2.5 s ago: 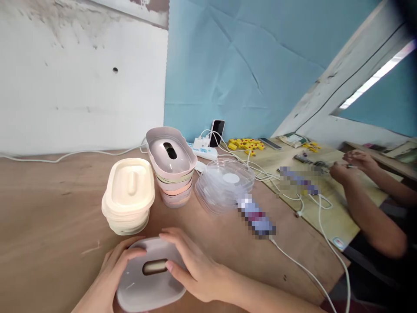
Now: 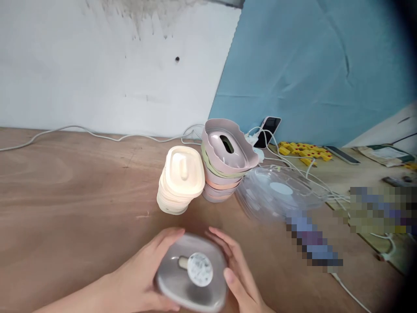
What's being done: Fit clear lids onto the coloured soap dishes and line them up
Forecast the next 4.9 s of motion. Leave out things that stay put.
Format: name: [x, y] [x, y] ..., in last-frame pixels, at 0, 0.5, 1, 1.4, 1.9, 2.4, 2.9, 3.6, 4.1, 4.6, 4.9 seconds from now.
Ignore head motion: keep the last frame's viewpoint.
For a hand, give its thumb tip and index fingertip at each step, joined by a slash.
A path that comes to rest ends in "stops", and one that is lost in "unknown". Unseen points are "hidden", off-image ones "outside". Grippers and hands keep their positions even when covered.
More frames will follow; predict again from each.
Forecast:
mauve soap dish: [191, 274] [156, 185] [140, 143] stops
clear lid with sticker: [193, 270] [157, 180] [141, 139] stops
mauve soap dish: [229, 147] [229, 147] [229, 147] [229, 147] [258, 127] [209, 277] [196, 241] [184, 248] [185, 253] [188, 248] [191, 260]
cream soap tray: [184, 171] [184, 171] [184, 171] [184, 171] [187, 195] hidden hidden hidden [184, 249] [188, 242] [191, 254]
clear lid with sticker: [278, 190] [278, 190] [278, 190] [278, 190] [278, 190] [278, 190] [278, 190] [278, 190] [278, 190] [278, 190] [269, 188]

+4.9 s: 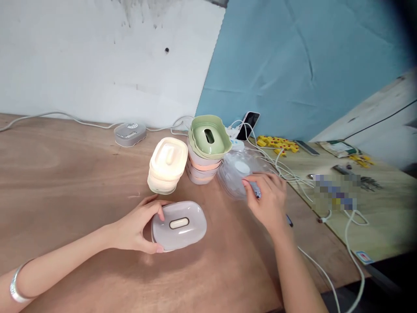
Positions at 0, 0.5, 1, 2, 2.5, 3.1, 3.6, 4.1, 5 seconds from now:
mauve soap dish: [179, 226] [179, 227] [181, 226] [176, 227] [178, 225] [174, 221] [151, 230] [139, 190] [128, 150]
clear lid with sticker: [244, 170] [269, 173] [186, 219] [177, 225] [178, 222] [174, 218] [152, 224] [140, 186] [127, 145]
left hand: [160, 252]/[160, 223] [159, 249]/[170, 199] [162, 250]/[171, 197] [162, 262]/[178, 209] [166, 256]/[179, 207] [153, 240]/[176, 203] [131, 243]/[154, 208] unknown
right hand: [247, 182]/[246, 184] [272, 212]/[276, 207] [201, 201]/[195, 191] [187, 216]/[185, 201] [189, 207]/[185, 199] [185, 253]/[179, 203] [179, 263]/[183, 199] [177, 252]/[173, 208] [175, 215]/[166, 207]

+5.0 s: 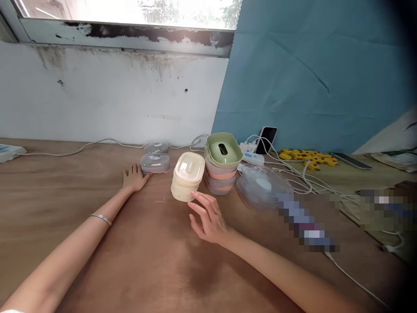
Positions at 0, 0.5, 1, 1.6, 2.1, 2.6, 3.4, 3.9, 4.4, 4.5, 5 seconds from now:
cream soap tray: [190, 168] [190, 174] [179, 242] [181, 248] [181, 248] [181, 248] [181, 248] [173, 243] [165, 239] [167, 245] [193, 229]
green soap dish: [224, 149] [224, 149] [224, 149] [224, 150] [185, 198] [185, 237] [182, 253] [170, 249] [164, 240] [166, 247] [194, 230]
right hand: [195, 216]/[188, 204] [196, 200]/[186, 195] [149, 300]/[171, 261] [230, 164]/[228, 165] [216, 192]/[216, 193] [196, 222]/[206, 223] [204, 272]/[173, 229] [174, 296]/[158, 236] [165, 284]/[159, 223] [164, 295]/[159, 231] [198, 259]/[194, 226]

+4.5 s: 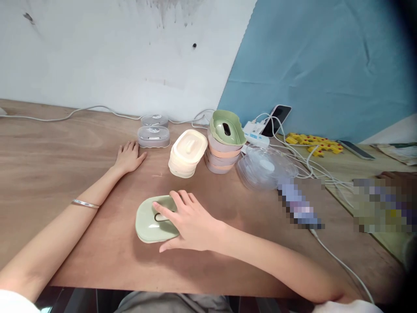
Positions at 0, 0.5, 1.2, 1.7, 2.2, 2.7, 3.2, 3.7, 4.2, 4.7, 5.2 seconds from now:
cream soap tray: [163, 217] [192, 203] [192, 203] [192, 203] hidden hidden hidden hidden hidden hidden hidden
green soap dish: [161, 218] [192, 204] [192, 204] [192, 204] [197, 193] [194, 192] [209, 187] [208, 186] [208, 186] [164, 208] [159, 192]
clear lid with sticker: [266, 165] [266, 165] [262, 164] [210, 214] [197, 190] [194, 190] [209, 182] [209, 183] [209, 183] [164, 204] [159, 187]
right hand: [158, 258]/[155, 203] [193, 230]/[191, 200] [277, 161]/[268, 164] [224, 193]/[209, 171] [198, 176]/[198, 179] [197, 212]/[192, 173] [223, 197]/[209, 169] unknown

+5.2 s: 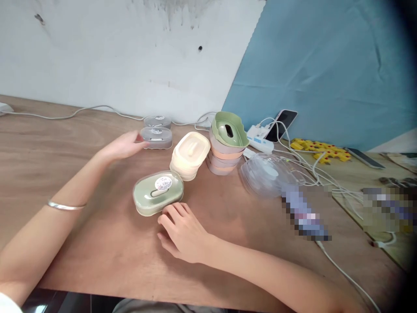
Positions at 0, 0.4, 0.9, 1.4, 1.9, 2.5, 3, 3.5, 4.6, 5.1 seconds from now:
green soap dish: [158, 194] [150, 178] [147, 150] stops
clear lid with sticker: [159, 189] [152, 174] [147, 145] stops
cream soap tray: [192, 149] [192, 149] [192, 149] [179, 146] [173, 146] [162, 143] [165, 147] [187, 206] [191, 208] [190, 200]
green soap dish: [229, 130] [229, 130] [229, 130] [228, 128] [241, 116] [176, 222] [190, 209] hidden [182, 230] [182, 220]
right hand: [161, 235]/[162, 227] [157, 241]/[151, 216] [161, 234]/[156, 215] [221, 149]/[223, 133] [231, 145]/[231, 144] [196, 225]/[202, 220] [204, 199]/[203, 189] unknown

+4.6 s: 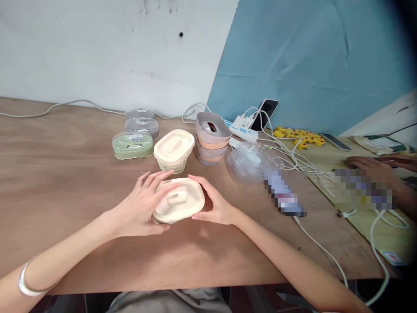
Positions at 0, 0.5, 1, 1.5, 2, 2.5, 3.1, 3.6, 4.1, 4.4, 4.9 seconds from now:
cream soap tray: [178, 199] [176, 192] [178, 188] [179, 188] [170, 214] [173, 212] [173, 197] stops
green soap dish: [171, 221] [171, 212] [150, 186] [123, 164] [170, 195] [173, 189] [173, 198] stops
left hand: [167, 223]/[182, 187] [161, 212]/[180, 184] [151, 202]/[164, 166] [94, 162]/[112, 139] [155, 210]/[162, 172] [158, 209]/[161, 172] [159, 216]/[173, 182] [159, 216]/[171, 184] [160, 217]/[172, 186] [160, 217]/[171, 188] [161, 216]/[169, 172]
right hand: [191, 218]/[189, 177] [189, 211]/[193, 173] [190, 208]/[196, 171] [188, 217]/[194, 170] [186, 221]/[197, 167] [187, 220]/[199, 166] [187, 222]/[186, 178] [229, 168]/[234, 151] [251, 165]/[249, 155] [253, 163]/[251, 154] [292, 165]/[298, 175]

